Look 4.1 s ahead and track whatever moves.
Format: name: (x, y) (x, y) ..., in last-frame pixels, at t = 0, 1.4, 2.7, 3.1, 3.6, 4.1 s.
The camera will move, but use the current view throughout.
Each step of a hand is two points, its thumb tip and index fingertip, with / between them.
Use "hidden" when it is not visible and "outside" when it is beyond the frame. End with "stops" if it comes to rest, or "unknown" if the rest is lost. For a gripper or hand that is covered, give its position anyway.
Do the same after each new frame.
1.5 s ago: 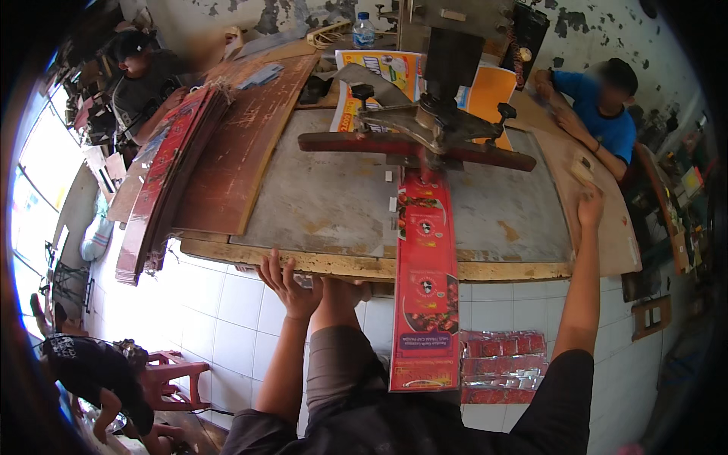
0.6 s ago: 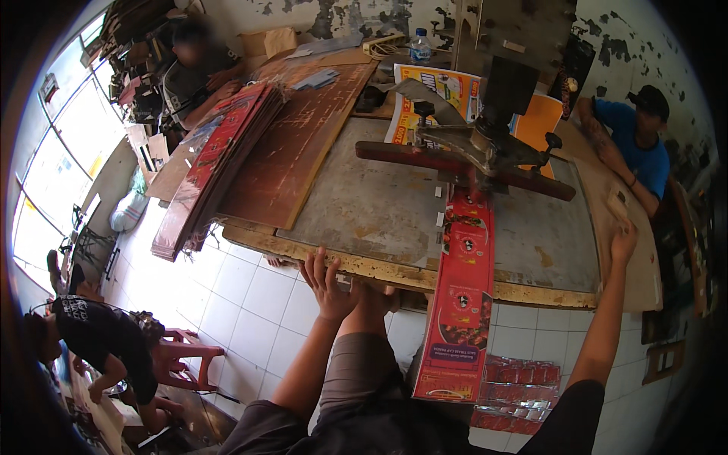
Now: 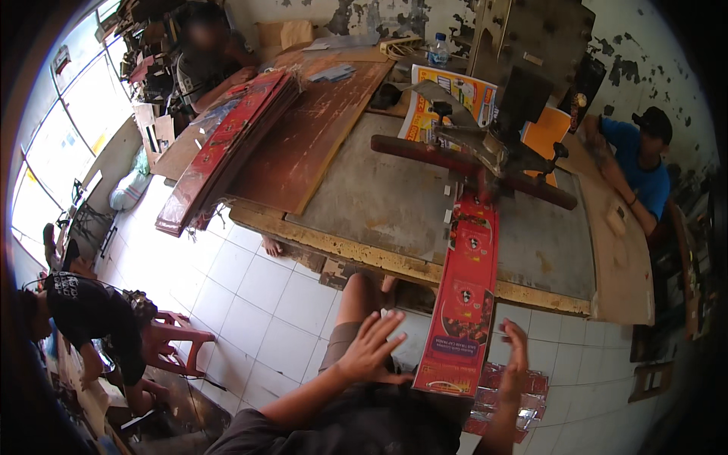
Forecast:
stack of red printed packaging strips: (466, 296) (471, 253) stops
left hand: (410, 373)/(401, 327) (444, 335)/(442, 273) (443, 334)/(440, 269) unknown
right hand: (518, 362)/(509, 325) (472, 322)/(486, 286) (467, 325)/(483, 288) unknown

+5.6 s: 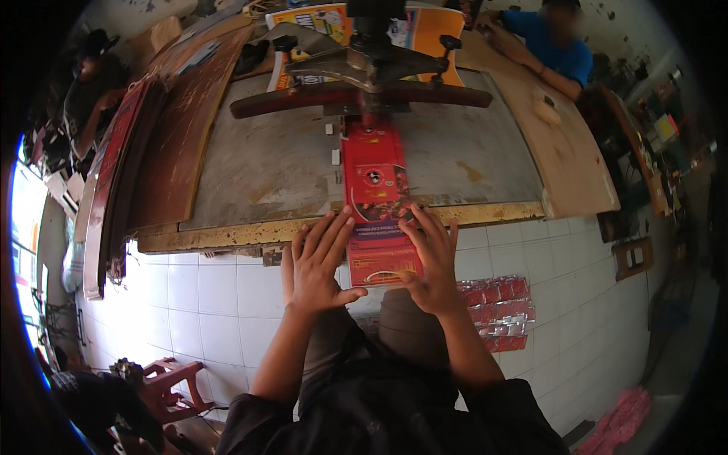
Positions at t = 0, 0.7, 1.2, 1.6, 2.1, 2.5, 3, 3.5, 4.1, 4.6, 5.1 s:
small wooden block: (547, 109) (547, 109) (547, 109) (547, 109) (547, 109) (547, 109) (542, 106) (541, 128) (385, 201) (368, 143) (367, 142)

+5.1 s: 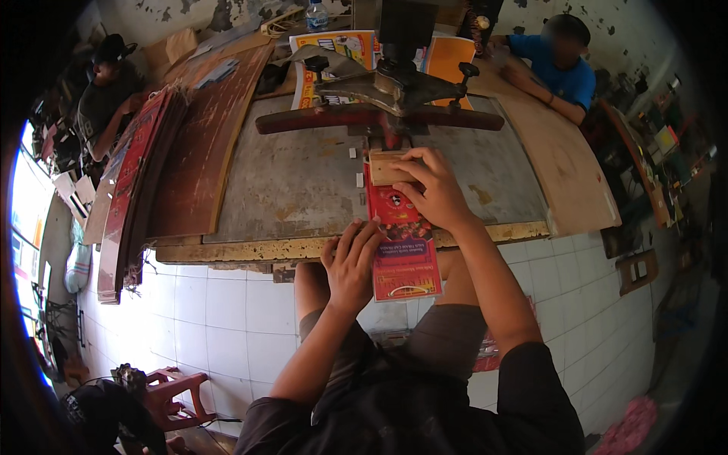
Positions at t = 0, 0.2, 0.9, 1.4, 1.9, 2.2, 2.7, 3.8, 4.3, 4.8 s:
small wooden block: (390, 166) (390, 167) (394, 169) (394, 169) (394, 169) (394, 169) (394, 169) (516, 170) (552, 135) (550, 131)
left hand: (375, 253)/(379, 232) (377, 254)/(381, 232) (364, 199)/(358, 158) (365, 202)/(361, 162) (367, 201)/(361, 163) (368, 200)/(362, 162) (369, 201)/(362, 162) (272, 271)/(252, 245) (276, 262)/(243, 247) (277, 267)/(238, 252)
right hand: (399, 187)/(397, 165) (399, 188)/(398, 166) (420, 176)/(420, 150) (420, 184)/(419, 159) (422, 185)/(420, 157) (422, 185)/(420, 157) (424, 185)/(421, 156) (524, 194)/(533, 181) (552, 147)/(560, 138) (553, 149)/(559, 136)

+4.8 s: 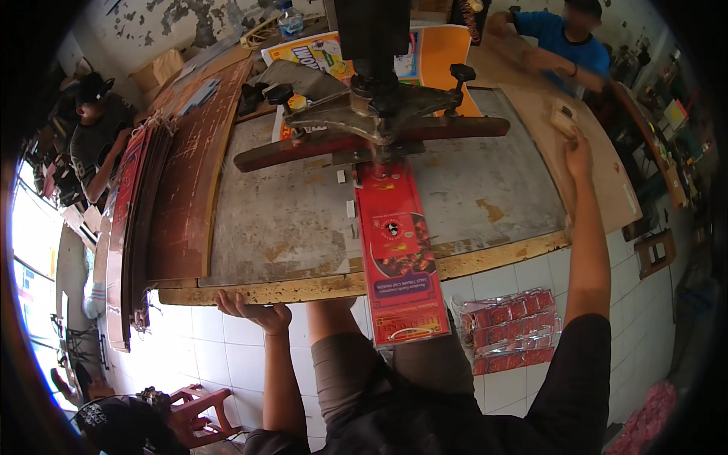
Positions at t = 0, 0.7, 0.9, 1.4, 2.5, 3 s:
small wooden block: (563, 119) (570, 120) (563, 118) (564, 119) (580, 136) (580, 136)
left hand: (277, 301)/(236, 291) (281, 296)/(240, 290) (278, 299)/(236, 292) (277, 296)/(238, 291) (276, 299)/(248, 283) (279, 299)/(250, 283)
right hand: (567, 140)/(573, 125) (574, 142)/(581, 127) (568, 141)/(574, 126) (574, 144)/(579, 131) (411, 344)/(418, 282) (416, 339)/(425, 277)

